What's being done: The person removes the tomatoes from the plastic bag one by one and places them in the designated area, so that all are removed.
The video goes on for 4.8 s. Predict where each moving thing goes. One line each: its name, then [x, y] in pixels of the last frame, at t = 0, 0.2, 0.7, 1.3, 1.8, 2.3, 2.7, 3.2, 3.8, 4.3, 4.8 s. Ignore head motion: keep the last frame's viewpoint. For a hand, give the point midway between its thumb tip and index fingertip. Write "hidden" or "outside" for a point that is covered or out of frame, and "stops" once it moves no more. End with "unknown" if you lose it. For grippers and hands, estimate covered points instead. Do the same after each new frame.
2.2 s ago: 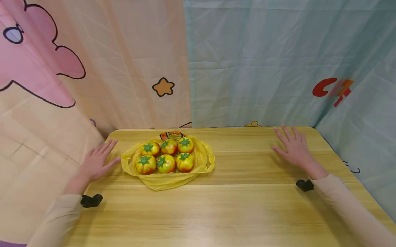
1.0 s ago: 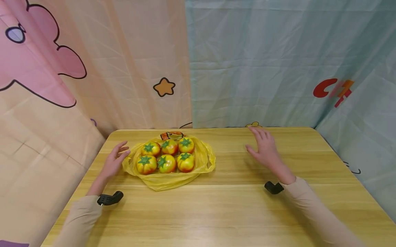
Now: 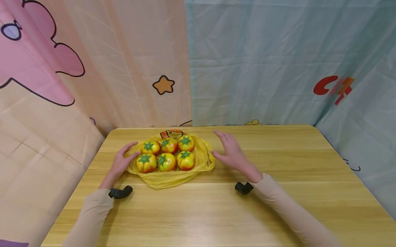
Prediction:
yellow-red tomato: [186, 161] [186, 161] [186, 161] [186, 161] [186, 161] [186, 161] [186, 160] [186, 160] [190, 159] [197, 155] [206, 151]
right hand: [211, 141] [203, 144] [192, 149] [185, 154] [184, 156] [183, 159] [183, 161] [182, 161] [187, 159] [195, 155] [203, 151]

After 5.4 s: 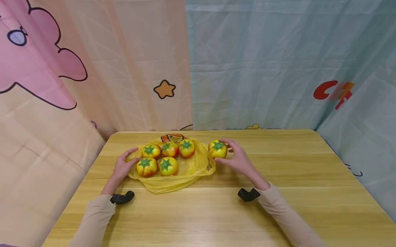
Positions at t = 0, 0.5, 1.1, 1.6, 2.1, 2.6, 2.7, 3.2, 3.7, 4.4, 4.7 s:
yellow-red tomato: [218, 150] [224, 147] stops
right hand: [216, 151] [222, 147] [223, 145] [223, 145] [224, 145] [225, 146] [226, 145] [225, 142] [221, 139] [206, 139] [200, 140]

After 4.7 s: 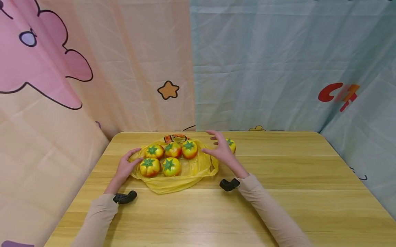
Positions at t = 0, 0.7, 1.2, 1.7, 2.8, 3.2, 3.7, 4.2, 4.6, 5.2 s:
yellow-red tomato: [190, 150] [190, 150] [190, 150] [190, 148] [189, 150] [189, 150] [190, 150] [196, 149] [202, 150] [213, 150]
right hand: [202, 141] [190, 142] [188, 144] [188, 146] [188, 149] [187, 150] [188, 150] [194, 149] [200, 150] [211, 151]

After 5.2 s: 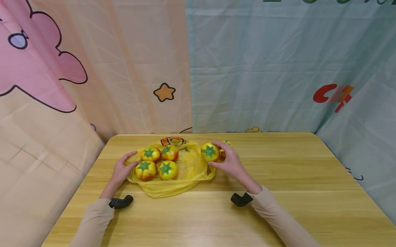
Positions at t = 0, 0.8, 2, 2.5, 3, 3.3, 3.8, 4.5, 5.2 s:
yellow-red tomato: [210, 152] [230, 147] [242, 150] stops
right hand: [208, 154] [229, 147] [242, 148] [242, 148] [244, 148] [244, 147] [233, 144] [206, 148] [186, 155]

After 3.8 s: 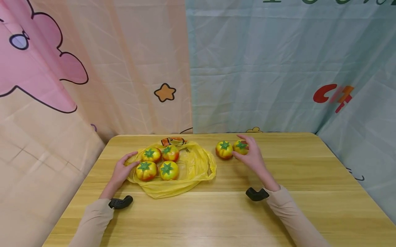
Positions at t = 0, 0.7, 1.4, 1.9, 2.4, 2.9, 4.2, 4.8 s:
right hand: [233, 144] [207, 148] [187, 155] [174, 161] [168, 166] [167, 168] [167, 171] [171, 167]

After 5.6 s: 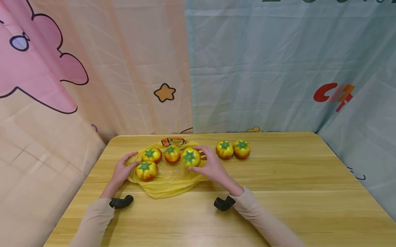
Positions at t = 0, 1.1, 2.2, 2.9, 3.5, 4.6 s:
yellow-red tomato: [191, 158] [222, 150] [254, 142] [262, 145] [260, 150] [259, 150]
right hand: [189, 159] [221, 150] [255, 142] [263, 145] [260, 149] [263, 149]

